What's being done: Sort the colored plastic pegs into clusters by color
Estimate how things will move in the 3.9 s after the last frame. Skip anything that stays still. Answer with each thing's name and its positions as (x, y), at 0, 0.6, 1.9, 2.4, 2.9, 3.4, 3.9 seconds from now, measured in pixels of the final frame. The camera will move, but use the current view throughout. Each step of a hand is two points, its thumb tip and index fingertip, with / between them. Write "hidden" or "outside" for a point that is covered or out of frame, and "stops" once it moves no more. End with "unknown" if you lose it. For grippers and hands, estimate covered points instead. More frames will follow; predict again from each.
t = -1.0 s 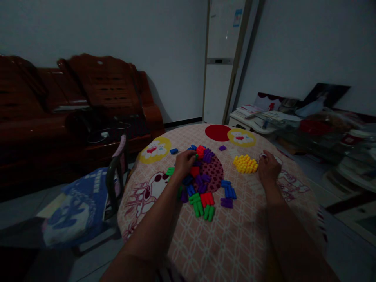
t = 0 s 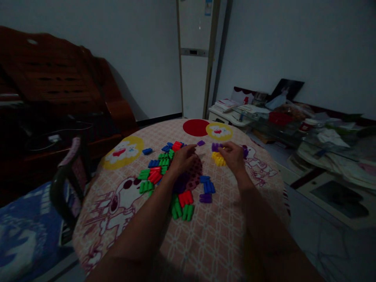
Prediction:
purple plastic peg block: (216, 146) (254, 146) (247, 155) stops
purple plastic peg block: hidden hidden hidden (194, 161) (202, 158) (257, 149) (251, 154)
left hand: (194, 157)/(197, 146) (187, 160)/(189, 150) (184, 159)/(187, 147) (191, 165)/(196, 158) (197, 161)/(201, 156) (191, 154)/(194, 145) (185, 155)/(188, 150)
right hand: (220, 149)/(221, 148) (253, 149)/(253, 149) (249, 154)/(252, 153) (236, 148)/(234, 150) (204, 157)/(203, 157) (258, 150)/(257, 147) (254, 155)/(254, 154)

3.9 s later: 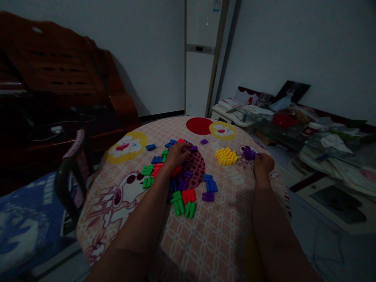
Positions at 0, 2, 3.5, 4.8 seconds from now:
left hand: (188, 153)/(191, 148) (198, 151)/(200, 147) (186, 169)/(192, 167) (185, 165)/(188, 163)
right hand: (256, 156)/(256, 155) (250, 151)/(252, 147) (239, 151)/(237, 152) (253, 152)/(252, 154)

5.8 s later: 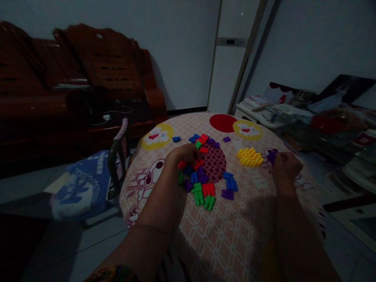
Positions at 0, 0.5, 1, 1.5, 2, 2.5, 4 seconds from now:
purple plastic peg block: hidden hidden hidden (201, 168) (228, 159) (233, 155) (279, 163)
left hand: (191, 165)/(197, 162) (202, 158)/(206, 158) (199, 166)/(204, 167) (200, 164)/(206, 161) (224, 155)/(225, 153) (229, 153)/(227, 151) (215, 149)/(216, 148)
right hand: (278, 155)/(277, 155) (271, 153)/(270, 152) (272, 153)/(270, 153) (271, 152)/(269, 153) (231, 157)/(232, 161) (231, 156)/(232, 161) (280, 160)/(282, 162)

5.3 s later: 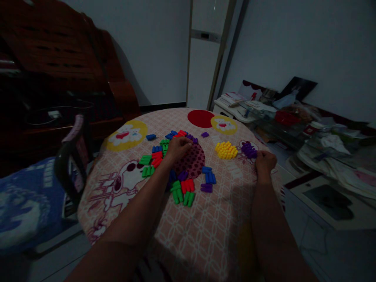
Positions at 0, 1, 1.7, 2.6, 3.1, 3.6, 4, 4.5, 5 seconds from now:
purple plastic peg block: (183, 175) (187, 176) (210, 157) (242, 152) (241, 153) (242, 152) stops
purple plastic peg block: (166, 186) (166, 186) (166, 186) (166, 186) (166, 186) (166, 186) (166, 186) (170, 178) (257, 148)
left hand: (191, 145)/(191, 145) (188, 177)/(190, 173) (198, 158)/(199, 157) (196, 162)/(196, 162) (196, 162)/(197, 162) (191, 167)/(195, 165) (180, 156)/(182, 155) (178, 152)/(179, 152) (179, 152)/(178, 153)
right hand: (259, 153)/(257, 152) (239, 142)/(236, 145) (211, 154)/(212, 156) (244, 149)/(243, 150) (244, 151)/(243, 151) (244, 146)/(244, 147) (186, 172)/(182, 171) (170, 177)/(169, 179) (259, 144)/(256, 142)

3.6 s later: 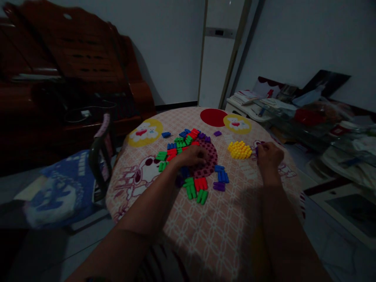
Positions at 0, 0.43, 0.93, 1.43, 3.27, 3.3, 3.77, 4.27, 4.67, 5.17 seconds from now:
purple plastic peg block: (180, 181) (180, 181) (184, 174) (275, 148) (271, 151) stops
purple plastic peg block: (202, 136) (202, 136) (202, 136) (202, 136) (202, 136) (202, 136) (202, 136) (202, 136) (206, 148) (207, 156)
purple plastic peg block: (207, 139) (207, 139) (207, 139) (207, 139) (207, 139) (207, 139) (207, 139) (207, 139) (213, 145) (219, 153)
left hand: (204, 164)/(207, 163) (194, 154)/(195, 153) (191, 149)/(192, 150) (192, 149)/(191, 150) (192, 149)/(192, 150) (192, 149)/(192, 150) (190, 148)/(191, 149) (173, 136)/(176, 136) (171, 135)/(174, 135) (159, 137)/(159, 133)
right hand: (259, 145)/(259, 147) (199, 169)/(196, 168) (184, 173)/(182, 175) (277, 144)/(274, 142) (273, 145)/(271, 147) (274, 145)/(271, 147) (273, 137)/(272, 138) (207, 136)/(204, 132) (207, 150)/(205, 148) (211, 135)/(212, 130)

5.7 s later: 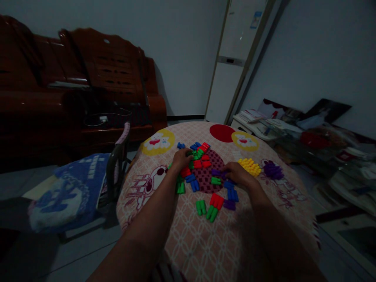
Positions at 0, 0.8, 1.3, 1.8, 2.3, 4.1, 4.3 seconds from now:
purple plastic peg block: (223, 175) (233, 182) (233, 182) (233, 182) (233, 182) hidden hidden
purple plastic peg block: (248, 171) (288, 177) (284, 180) (287, 175) (281, 176) (277, 177) (275, 177)
right hand: (227, 175)/(220, 174) (292, 176)/(290, 174) (284, 180)/(283, 180) (287, 175)/(287, 177) (284, 172)/(282, 175) (279, 174)/(279, 175) (279, 176)/(279, 174)

